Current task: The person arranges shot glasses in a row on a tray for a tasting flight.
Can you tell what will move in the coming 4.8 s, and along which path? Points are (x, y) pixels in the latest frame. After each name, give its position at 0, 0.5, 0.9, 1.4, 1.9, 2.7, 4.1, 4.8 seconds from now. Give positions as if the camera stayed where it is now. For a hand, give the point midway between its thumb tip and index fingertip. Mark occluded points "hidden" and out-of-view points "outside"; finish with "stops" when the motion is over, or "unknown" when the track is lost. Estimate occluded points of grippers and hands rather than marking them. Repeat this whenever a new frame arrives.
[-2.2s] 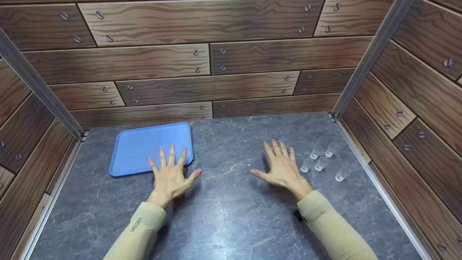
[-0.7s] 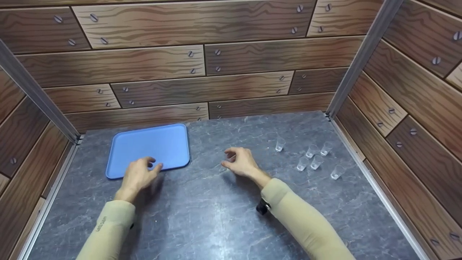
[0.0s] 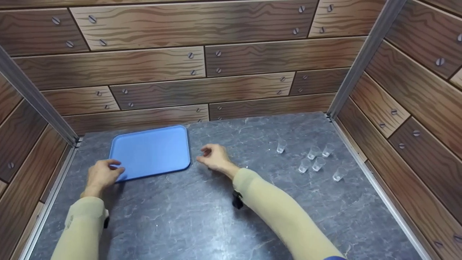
blue plastic tray: (150, 152) (150, 152) (149, 153) (149, 153) (151, 154) (158, 158) (217, 183) (222, 191)
left hand: (133, 168) (122, 167) (117, 166) (118, 168) (119, 169) (126, 169) (184, 195) (188, 204)
right hand: (207, 158) (197, 158) (195, 157) (195, 156) (196, 156) (206, 161) (264, 187) (269, 196)

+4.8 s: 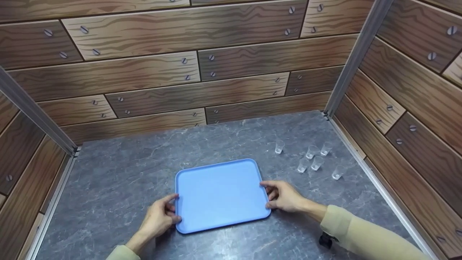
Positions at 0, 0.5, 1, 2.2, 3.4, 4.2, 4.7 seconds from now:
clear shot glass: (279, 147) (279, 147) (279, 147) (279, 148) (266, 148) (222, 168) (199, 178)
left hand: (187, 209) (188, 207) (187, 206) (188, 206) (187, 202) stops
right hand: (269, 197) (269, 199) (281, 173) (284, 146) (272, 148) (227, 167) (204, 176)

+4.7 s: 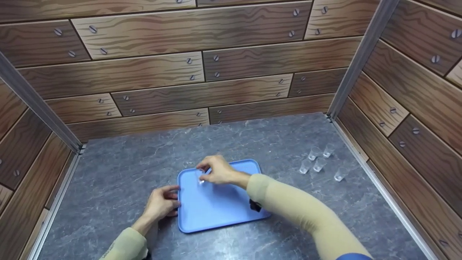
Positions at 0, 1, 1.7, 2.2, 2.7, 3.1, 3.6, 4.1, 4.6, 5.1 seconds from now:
clear shot glass: (201, 177) (191, 177) stops
clear shot glass: (305, 167) (305, 167) (305, 167) (305, 167) (305, 167) (305, 167) (305, 166) (302, 162) (287, 159) (270, 158)
right hand: (207, 175) (196, 177) (224, 183) (257, 177) (294, 166) (310, 165) (308, 166) (306, 161) (293, 159) (275, 156)

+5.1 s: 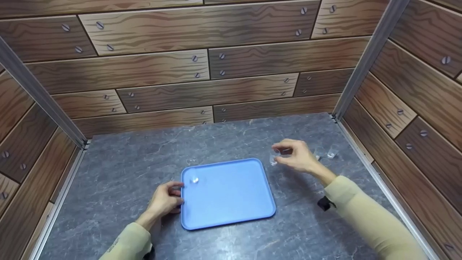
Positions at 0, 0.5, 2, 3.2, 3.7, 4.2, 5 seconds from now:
clear shot glass: (274, 157) (255, 156) (207, 175) stops
right hand: (279, 156) (260, 156) (212, 174) (231, 173) (248, 174) (269, 172) (318, 164)

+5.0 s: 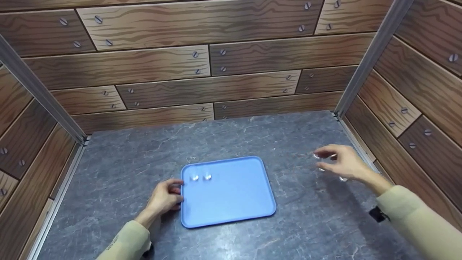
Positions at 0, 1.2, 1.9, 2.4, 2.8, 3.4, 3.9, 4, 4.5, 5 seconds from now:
clear shot glass: (344, 178) (346, 174) (345, 173) (349, 163) (336, 153) (298, 158) (265, 163) (260, 164) (237, 168) (222, 170)
right hand: (319, 163) (348, 173) (349, 173) (352, 160) (339, 152) (302, 157) (269, 162) (265, 163) (242, 167) (227, 169)

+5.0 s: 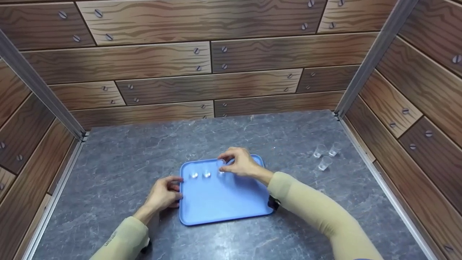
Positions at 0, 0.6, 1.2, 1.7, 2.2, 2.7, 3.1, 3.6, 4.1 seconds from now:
right hand: (226, 167) (222, 169) (224, 168) (250, 165) (279, 161) (307, 157) (323, 159) (329, 162) (328, 163)

